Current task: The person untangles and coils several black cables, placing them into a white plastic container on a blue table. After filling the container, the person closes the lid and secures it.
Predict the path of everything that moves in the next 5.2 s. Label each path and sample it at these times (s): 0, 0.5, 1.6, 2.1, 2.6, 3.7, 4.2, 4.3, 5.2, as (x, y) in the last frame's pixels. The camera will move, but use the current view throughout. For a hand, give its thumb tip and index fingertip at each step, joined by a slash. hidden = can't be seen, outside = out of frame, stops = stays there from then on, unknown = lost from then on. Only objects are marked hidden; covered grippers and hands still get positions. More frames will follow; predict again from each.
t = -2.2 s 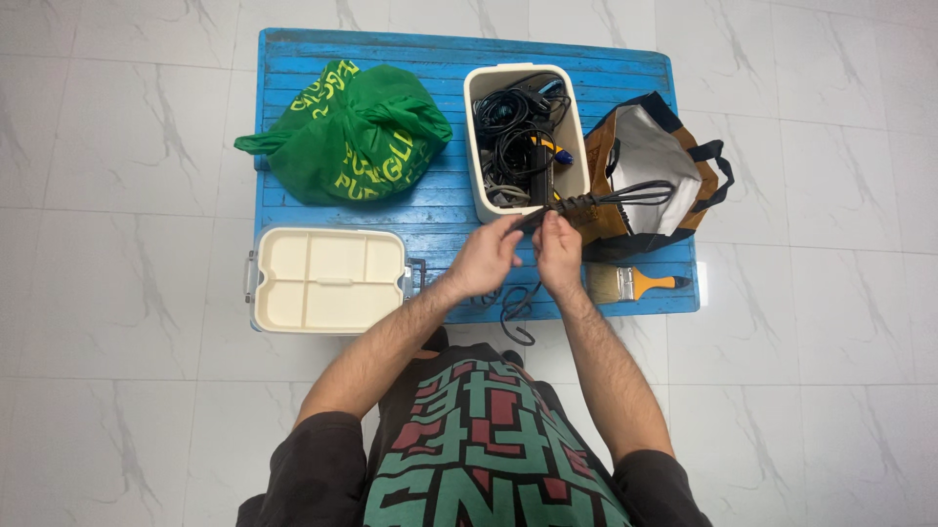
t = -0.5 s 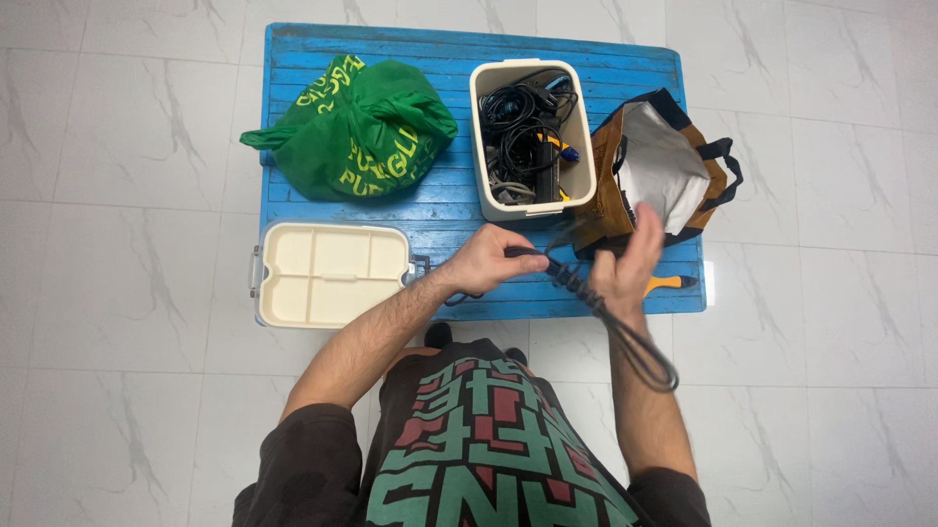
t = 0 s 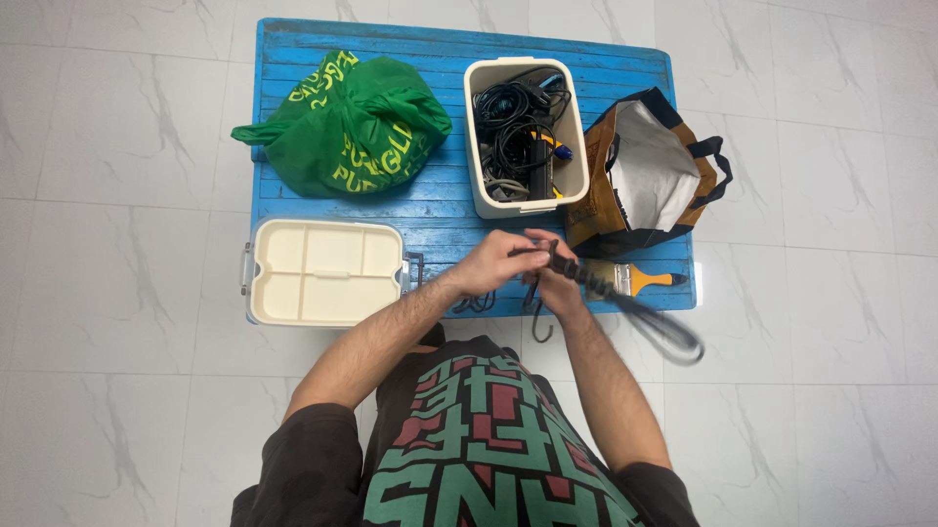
long black wrapped cable: (583, 278) (534, 190) (523, 155) (534, 166) (563, 196) (579, 294) (588, 302) (589, 301) (612, 265)
left hand: (545, 259)/(546, 266) (512, 195)/(511, 182) (475, 165)/(463, 183) (505, 171)/(479, 179) (531, 199)/(523, 194) (557, 280)/(537, 268) (551, 261)/(540, 282) (554, 262)/(544, 283) (540, 281)/(552, 274)
right hand: (533, 252)/(526, 234) (512, 324)/(512, 277) (520, 285)/(512, 288) (563, 333)/(546, 352) (525, 250)/(528, 231) (640, 136)/(631, 113) (544, 297)/(566, 218) (544, 296)/(554, 220) (556, 264)/(550, 246)

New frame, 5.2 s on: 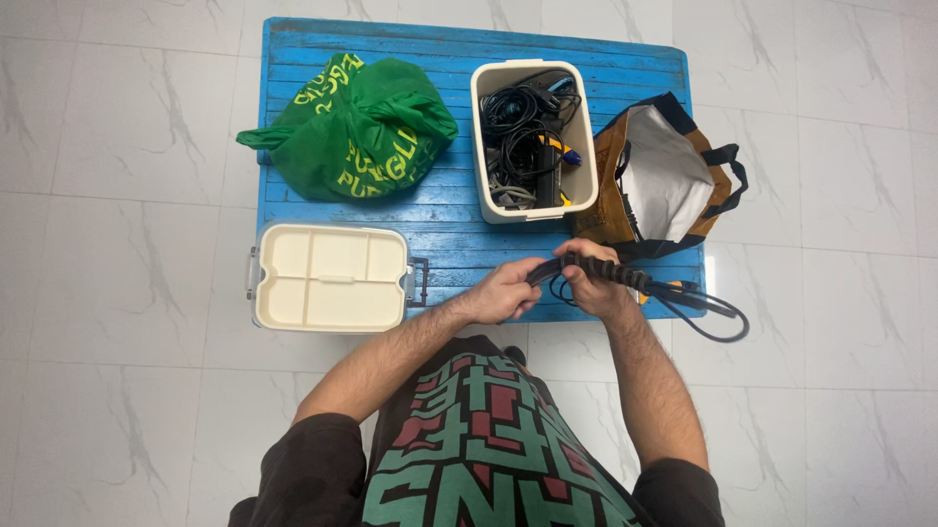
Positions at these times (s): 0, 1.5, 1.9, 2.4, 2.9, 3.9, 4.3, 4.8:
long black wrapped cable: (616, 274) (561, 309) (570, 316) (598, 301) (510, 216) (564, 337) (511, 151) (512, 221)
left hand: (542, 288)/(554, 281) (525, 290)/(514, 279) (541, 281)/(505, 285) (553, 255)/(534, 277) (483, 239)/(475, 236) (515, 317)/(510, 306) (466, 189)/(454, 186) (480, 210)/(488, 202)
right hand: (558, 272)/(552, 253) (651, 249)/(615, 216) (598, 178)/(600, 155) (530, 248)/(527, 227) (500, 297)/(500, 290) (632, 167)/(623, 154) (519, 248)/(512, 238) (605, 328)/(592, 309)

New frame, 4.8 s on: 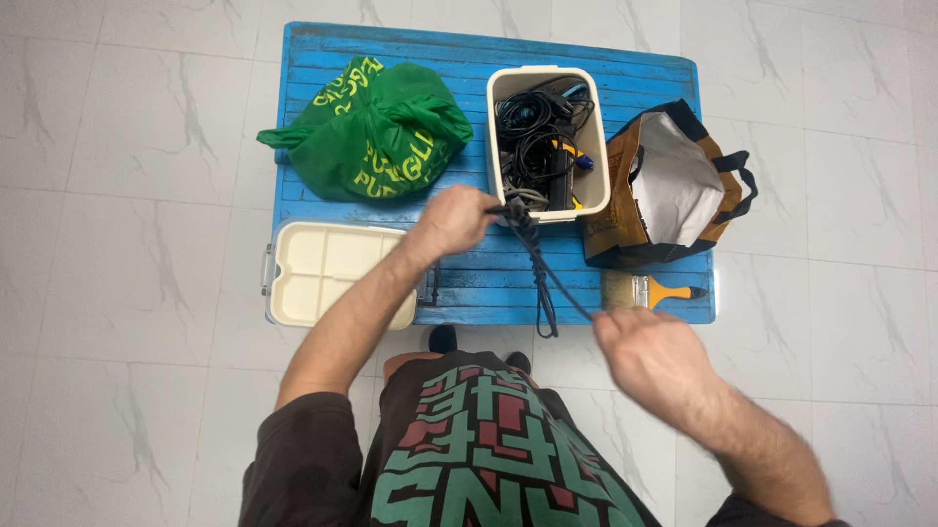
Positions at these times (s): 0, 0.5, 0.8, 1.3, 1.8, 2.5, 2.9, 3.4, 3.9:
long black wrapped cable: (523, 231) (563, 281) (586, 304) (613, 296) (519, 244) (555, 286) (542, 246) (535, 291) (520, 290)
left hand: (491, 219)/(500, 211) (533, 274)/(545, 253) (543, 272)/(543, 263) (559, 248)/(542, 268) (498, 242)/(490, 239) (541, 256)/(560, 249) (555, 254)/(554, 232) (524, 245)/(538, 262) (509, 242)/(527, 241)
right hand: (616, 341)/(603, 321) (597, 146)/(583, 164) (631, 149)/(612, 156) (547, 245)/(550, 213) (523, 287)/(518, 287) (588, 219)/(573, 223) (583, 237)/(574, 232) (571, 254)/(572, 252) (589, 265)/(580, 249)

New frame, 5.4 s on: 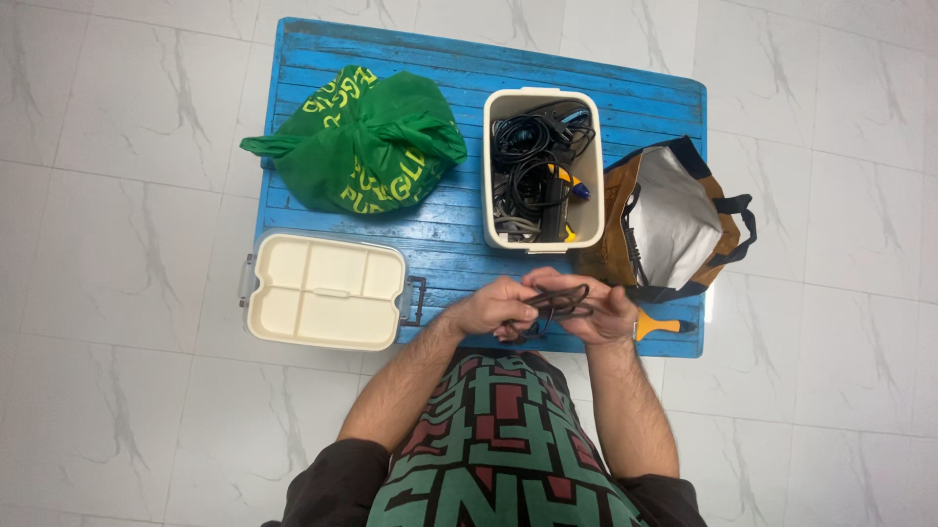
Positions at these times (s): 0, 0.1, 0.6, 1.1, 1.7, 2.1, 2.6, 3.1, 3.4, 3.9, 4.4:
long black wrapped cable: (536, 307) (545, 305) (542, 206) (540, 160) (566, 160) (599, 143) (599, 143) hidden hidden hidden hidden
black looped cable bundle: hidden hidden (620, 249) (620, 249) (620, 249) (620, 249) (612, 242) (702, 279) (653, 290) (541, 310) (520, 257)
brown tote bag with black handles: (663, 220) (663, 220) (663, 220) (663, 220) (663, 220) (665, 228) (633, 257) (676, 226) stops
left hand: (534, 312)/(529, 323) (535, 317)/(531, 328) (494, 160)/(524, 157) (524, 134)/(509, 125) (528, 147)/(517, 126) (534, 156)/(510, 120) (530, 218)/(510, 184) (541, 265)/(535, 250) (609, 295)/(618, 270) (546, 281)/(576, 307) (535, 267)/(545, 268)
right hand: (623, 290)/(547, 284) (616, 273)/(553, 285) (551, 297)/(540, 236) (530, 234)/(526, 210) (521, 237)/(530, 218) (688, 212)/(685, 209) (606, 263)/(626, 252) (701, 292)/(691, 277) (649, 306)/(656, 271) (632, 293)/(639, 264) (550, 304)/(506, 315)

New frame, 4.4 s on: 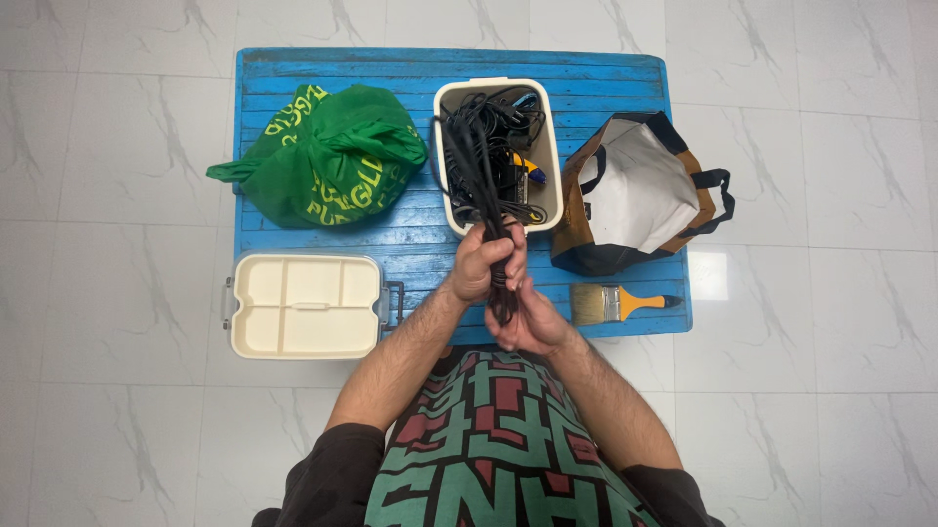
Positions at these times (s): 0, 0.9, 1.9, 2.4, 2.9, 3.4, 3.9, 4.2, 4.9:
black looped cable bundle: (494, 234) (493, 242) (506, 178) (528, 187) (530, 190) hidden hidden hidden hidden
cream divided tray: (306, 306) (306, 306) (306, 306) (306, 306) (306, 306) (306, 306) (351, 310) (340, 306) (521, 153)
left hand: (506, 240)/(517, 241) (486, 226)/(506, 210) (496, 220)/(499, 207) (512, 220)/(501, 204) (500, 215)/(492, 217) (462, 262)/(446, 255) (331, 340)/(312, 357) (315, 343)/(303, 347) (475, 200)/(470, 202)
right hand: (531, 277)/(489, 293) (506, 290)/(492, 298) (509, 157)/(530, 129) (560, 132)/(578, 106) (540, 148)/(542, 119) (502, 186)/(499, 149) (395, 280)/(388, 251) (403, 269)/(398, 259) (583, 188)/(592, 183)

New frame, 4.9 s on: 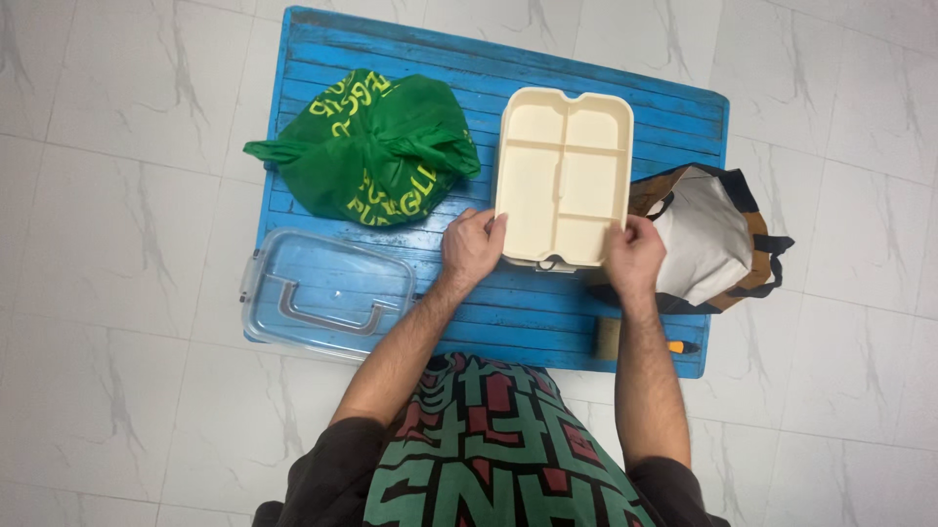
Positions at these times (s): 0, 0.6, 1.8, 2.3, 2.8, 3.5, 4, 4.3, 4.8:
cream divided tray: (564, 179) (602, 169) (756, 219) (722, 237) (715, 244) stops
clear lid with handle: (330, 294) (330, 294) (330, 294) (330, 294) (341, 307) (331, 314) (560, 197) (573, 192) (569, 185)
brown tote bag with black handles: (692, 239) (692, 239) (682, 241) (706, 237) stops
left hand: (505, 217)/(498, 216) (528, 225)/(513, 240) (660, 311)/(655, 313) (669, 336)/(668, 320) (347, 331)/(344, 335) (369, 359)/(358, 349) (510, 222)/(477, 197) (545, 200)/(504, 172) (526, 186)/(501, 196)
right hand: (616, 221)/(625, 215) (655, 201)/(662, 191) (797, 224)/(808, 229) (693, 245)/(727, 265) (437, 301)/(437, 277) (430, 345)/(422, 331) (634, 235)/(634, 218) (607, 210)/(636, 206) (621, 200)/(630, 196)

